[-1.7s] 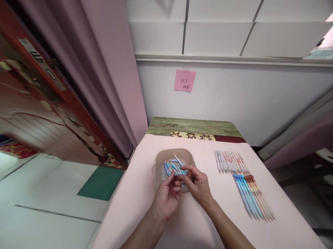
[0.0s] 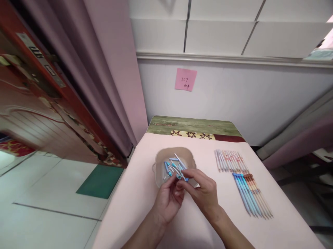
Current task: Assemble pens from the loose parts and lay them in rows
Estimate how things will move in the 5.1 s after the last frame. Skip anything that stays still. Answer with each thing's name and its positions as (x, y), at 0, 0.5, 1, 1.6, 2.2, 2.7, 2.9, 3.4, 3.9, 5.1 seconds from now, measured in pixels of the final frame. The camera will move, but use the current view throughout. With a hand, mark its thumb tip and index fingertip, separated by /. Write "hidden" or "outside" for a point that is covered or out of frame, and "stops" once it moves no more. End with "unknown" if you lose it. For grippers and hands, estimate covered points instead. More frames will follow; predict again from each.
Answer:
blue pen tip section: (178, 176) (151, 164) (150, 164) (165, 166) (167, 165) (159, 166) (158, 166) (160, 167) (164, 165) (168, 164)
light blue pen barrel: hidden (185, 168) (183, 168) (184, 163) (191, 165) (193, 153) (183, 158) (183, 163) (182, 169) (191, 177)
left hand: (176, 174)/(179, 174) (148, 164)/(152, 162) (148, 164)/(150, 162) (162, 165)/(164, 164) (164, 165)/(167, 164) (157, 166)/(159, 164) (155, 167)/(157, 163) (158, 167)/(160, 165) (162, 165)/(164, 163) (175, 166)/(177, 165)
right hand: (182, 180)/(182, 173) (194, 170)/(192, 171) (183, 175)/(183, 172) (181, 165)/(181, 163) (187, 168)/(190, 167) (192, 155)/(188, 156) (184, 162)/(182, 162) (186, 165)/(186, 166) (184, 171)/(184, 171) (192, 178)/(191, 177)

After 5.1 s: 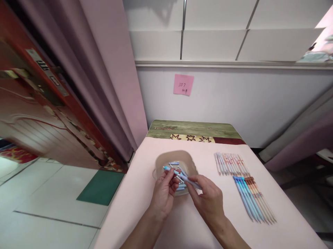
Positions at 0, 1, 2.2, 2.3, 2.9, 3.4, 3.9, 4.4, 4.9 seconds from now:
blue pen tip section: (167, 168) (169, 171) (168, 169) (170, 169) (161, 166) (154, 163) (159, 166) (162, 165) (164, 166)
light blue pen barrel: (189, 181) (188, 182) (187, 172) (186, 171) (185, 183) (194, 177) (188, 170) (193, 168) (194, 167)
left hand: (174, 170)/(175, 169) (177, 172)/(179, 172) (166, 169)/(168, 168) (167, 169)/(170, 168) (162, 166)/(163, 164) (154, 165)/(156, 163) (160, 168)/(160, 165) (162, 167)/(164, 165) (164, 166)/(166, 164)
right hand: (190, 182)/(189, 181) (189, 184)/(189, 181) (195, 178)/(192, 187) (194, 177)/(191, 187) (187, 182)/(185, 193) (189, 177)/(190, 178) (183, 172)/(183, 170) (194, 163)/(192, 171) (195, 163)/(193, 169)

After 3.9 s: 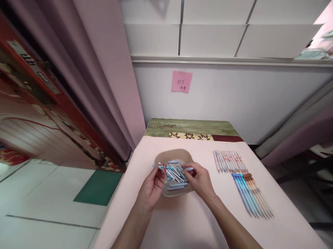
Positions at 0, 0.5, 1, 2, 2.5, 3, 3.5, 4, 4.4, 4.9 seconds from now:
blue pen tip section: (158, 166) (161, 165) (164, 166) (161, 166) (163, 168) (162, 166) (161, 162) (167, 163) stops
light blue pen barrel: (188, 169) (193, 168) (194, 166) (187, 157) (182, 160) (181, 159) (190, 170) (197, 178) (195, 176) (189, 177)
left hand: (159, 168)/(160, 165) (162, 167)/(163, 164) (163, 166)/(165, 164) (161, 168)/(162, 165) (163, 169)/(164, 167) (162, 167)/(162, 164) (160, 163)/(162, 161) (167, 165)/(168, 162) (165, 164)/(168, 163) (165, 165)/(171, 162)
right hand: (183, 172)/(182, 169) (194, 163)/(193, 170) (195, 162)/(193, 168) (187, 160)/(183, 157) (182, 160)/(181, 161) (182, 158)/(182, 159) (193, 169)/(191, 170) (197, 174)/(196, 175) (193, 165)/(193, 172) (178, 176)/(182, 181)

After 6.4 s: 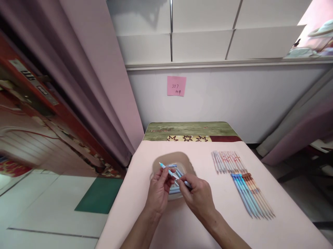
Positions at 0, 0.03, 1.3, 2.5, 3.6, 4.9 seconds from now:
blue pen tip section: (164, 167) (164, 167) (163, 169) (151, 162) (160, 163) (163, 161)
white pen refill: (174, 175) (174, 175) (175, 176) (166, 168) (175, 167) (173, 171)
left hand: (170, 170)/(170, 169) (170, 170)/(170, 169) (163, 169)/(167, 168) (150, 162)/(154, 161) (160, 163)/(163, 163) (163, 159)/(166, 160)
right hand: (180, 181)/(179, 184) (180, 181)/(179, 184) (180, 182)/(181, 188) (193, 177)/(192, 179) (183, 180)/(179, 179) (182, 180)/(180, 182)

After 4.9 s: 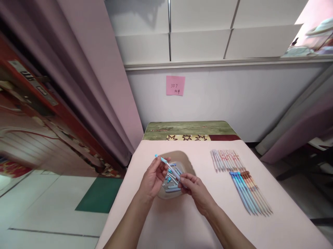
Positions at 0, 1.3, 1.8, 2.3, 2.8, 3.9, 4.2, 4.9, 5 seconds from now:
blue pen tip section: (162, 159) (156, 164) (161, 167) (157, 169) (158, 170) (154, 168) (151, 169) (154, 172) (154, 172)
light blue pen barrel: (181, 179) (186, 172) (190, 173) (181, 161) (180, 161) (181, 161) (180, 162) hidden hidden
white pen refill: (172, 169) (170, 170) (171, 173) (168, 177) (170, 177) (165, 182) stops
left hand: (162, 158)/(164, 159) (156, 163)/(157, 166) (164, 166)/(164, 168) (161, 168)/(161, 171) (162, 169)/(161, 171) (154, 166)/(156, 168) (152, 168)/(153, 169) (154, 171)/(155, 172) (154, 170)/(156, 171)
right hand: (181, 178)/(179, 180) (185, 175)/(185, 174) (189, 169)/(190, 174) (181, 161)/(179, 159) (181, 161)/(178, 160) (180, 162)/(182, 163) (181, 163)/(181, 164) (180, 169)/(180, 168) (179, 168)/(179, 164)

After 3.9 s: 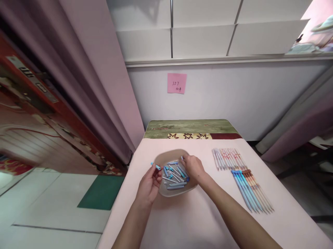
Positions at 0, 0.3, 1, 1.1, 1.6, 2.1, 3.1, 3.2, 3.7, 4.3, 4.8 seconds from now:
blue pen tip section: (156, 166) (154, 168) (156, 170) (156, 170) (158, 173) (167, 172) (171, 175) (171, 174) (161, 163) (165, 162) (169, 162)
light blue pen barrel: (183, 159) (182, 160) hidden hidden hidden (185, 164) (192, 172) (192, 172) (192, 172) (185, 177) (185, 176)
white pen refill: hidden hidden hidden hidden hidden hidden (181, 167) (179, 169) (162, 159) (166, 157) (170, 158)
left hand: (156, 164)/(158, 166) (154, 166)/(156, 167) (156, 169)/(158, 170) (157, 168)/(159, 169) (160, 172)/(160, 172) (168, 173)/(170, 170) (179, 177)/(179, 175) (179, 178)/(179, 176) (162, 164)/(164, 162) (167, 162)/(167, 161) (172, 163)/(172, 162)
right hand: (182, 160)/(184, 161) (183, 161)/(183, 162) (182, 167)/(182, 166) (181, 166)/(181, 162) (169, 170)/(172, 167) (181, 166)/(180, 166) (182, 172)/(181, 175) (181, 172)/(179, 175) (198, 166)/(191, 169) (190, 180)/(191, 184) (190, 180)/(192, 184)

